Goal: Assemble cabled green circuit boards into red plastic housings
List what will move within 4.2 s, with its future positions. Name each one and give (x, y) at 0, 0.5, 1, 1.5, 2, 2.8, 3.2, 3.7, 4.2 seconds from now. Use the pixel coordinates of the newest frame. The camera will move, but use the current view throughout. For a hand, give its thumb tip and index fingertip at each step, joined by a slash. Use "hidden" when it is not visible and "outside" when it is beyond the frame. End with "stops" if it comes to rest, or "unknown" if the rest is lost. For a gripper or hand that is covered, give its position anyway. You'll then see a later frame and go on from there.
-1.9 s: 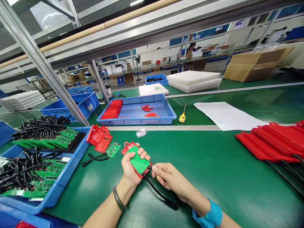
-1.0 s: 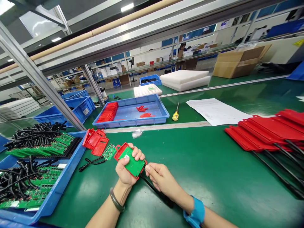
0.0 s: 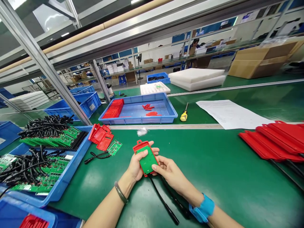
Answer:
green circuit board with cables: (147, 160) (151, 150) (149, 149) (146, 148) (151, 151) (159, 162) (163, 166) (150, 152) (148, 151)
red plastic housing: (146, 159) (150, 149) (148, 148) (146, 147) (150, 150) (159, 161) (163, 164) (149, 151) (147, 150)
left hand: (148, 152)/(153, 145) (157, 157)/(155, 152) (153, 154)/(152, 150) (151, 152)/(150, 149) (157, 157)/(153, 148) (162, 162)/(164, 156) (166, 164)/(167, 160) (151, 152)/(152, 149) (149, 149)/(150, 148)
right hand: (151, 164)/(151, 165) (155, 158)/(154, 156) (155, 162)/(152, 153) (158, 155)/(157, 162) (157, 156)/(157, 157) (161, 151)/(156, 149) (160, 151)/(158, 151) (153, 166)/(148, 155) (149, 170)/(149, 162)

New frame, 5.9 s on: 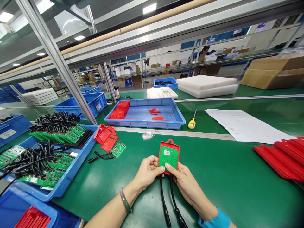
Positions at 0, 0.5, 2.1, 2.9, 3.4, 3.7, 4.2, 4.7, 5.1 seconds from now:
green circuit board with cables: (169, 158) (164, 161) hidden hidden hidden hidden (151, 149) (148, 146) (149, 143)
red plastic housing: (169, 158) (164, 160) hidden hidden hidden hidden (151, 150) (148, 147) (149, 144)
stack of red plastic lids: (118, 114) (118, 114) (115, 113) (116, 114) (115, 113) (118, 109) (173, 130) (169, 144) (160, 138)
left hand: (168, 168)/(163, 166) (166, 165)/(171, 167) unknown
right hand: (165, 163)/(160, 162) (163, 162)/(157, 163) (114, 118)/(115, 117) (116, 118)/(117, 116) (116, 117)/(117, 115) (120, 109)/(121, 109) (178, 132)/(176, 130) (176, 146)/(169, 138) (160, 145)/(159, 131)

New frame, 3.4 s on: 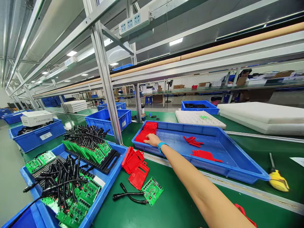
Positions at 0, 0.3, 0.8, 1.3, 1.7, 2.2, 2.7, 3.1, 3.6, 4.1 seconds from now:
green circuit board with cables: hidden hidden (215, 218) (208, 209) (207, 202) (185, 194) (220, 227) outside outside hidden
red plastic housing: hidden hidden (215, 219) (208, 210) (207, 203) (185, 195) outside outside outside outside
stack of red plastic lids: (144, 135) (150, 132) (261, 195) (250, 219) (225, 196) (228, 194) (243, 206) stops
right hand: (144, 140)/(145, 138) (152, 133)/(152, 132) (275, 203)/(262, 193) outside/(244, 203) (226, 210)/(220, 183) (223, 217)/(211, 184) outside outside outside outside

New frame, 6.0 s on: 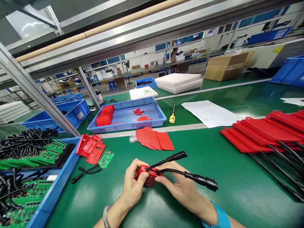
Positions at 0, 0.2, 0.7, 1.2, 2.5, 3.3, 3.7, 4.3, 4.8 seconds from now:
red plastic housing: (148, 175) (147, 174) (148, 179) (150, 182) (149, 180) (148, 168) (145, 172) (143, 166) (264, 121)
single red plastic lid: (149, 172) (148, 171) (149, 176) (150, 179) (149, 177) (148, 167) (144, 171) (145, 166) (265, 119)
left hand: (147, 172)/(148, 168) (146, 171)/(147, 168) (155, 179)/(156, 174) (156, 184)/(155, 180) (151, 182)/(151, 176) (156, 193)/(135, 149) (139, 162)/(141, 156) (137, 158)/(139, 155) (138, 158)/(143, 155)
right hand: (157, 175)/(155, 171) (157, 175)/(156, 169) (157, 176)/(152, 175) (157, 178)/(156, 176) (154, 182)/(155, 181) (156, 171)/(151, 176) (152, 175)/(148, 178) (152, 183)/(147, 161) (266, 128)/(271, 121)

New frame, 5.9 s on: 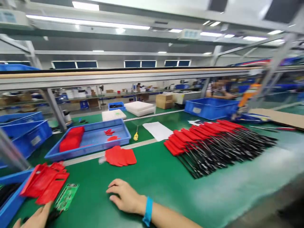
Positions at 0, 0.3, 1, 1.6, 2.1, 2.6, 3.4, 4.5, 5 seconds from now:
green circuit board with cables: (67, 196) (96, 174) (120, 158) (114, 178) (112, 189) (114, 193) (101, 192) (96, 191) (87, 192)
red plastic housing: (52, 188) (52, 188) (63, 177) (102, 183) (103, 186) (107, 187) (96, 187) (91, 186) (91, 186)
right hand: (111, 201)/(105, 194) (106, 201)/(101, 185) (128, 156)/(119, 162) (116, 188)/(112, 171) (112, 198)/(107, 187) (111, 189)/(111, 199) (109, 196)/(111, 201) (104, 194)/(106, 211) (101, 198)/(103, 211)

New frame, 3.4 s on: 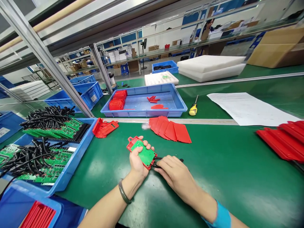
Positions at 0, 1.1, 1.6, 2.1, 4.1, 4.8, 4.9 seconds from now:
green circuit board with cables: (143, 153) (140, 152) (136, 149) (138, 151) (145, 155) (153, 147) (153, 147)
red plastic housing: (142, 153) (139, 152) (145, 154) (151, 156) hidden (155, 146) (155, 146)
right hand: (157, 167)/(157, 170) (151, 162)/(152, 176) (146, 162)/(148, 174) (153, 163)/(156, 164) (156, 171)/(157, 162) (161, 160)/(160, 155) (161, 160)/(161, 155)

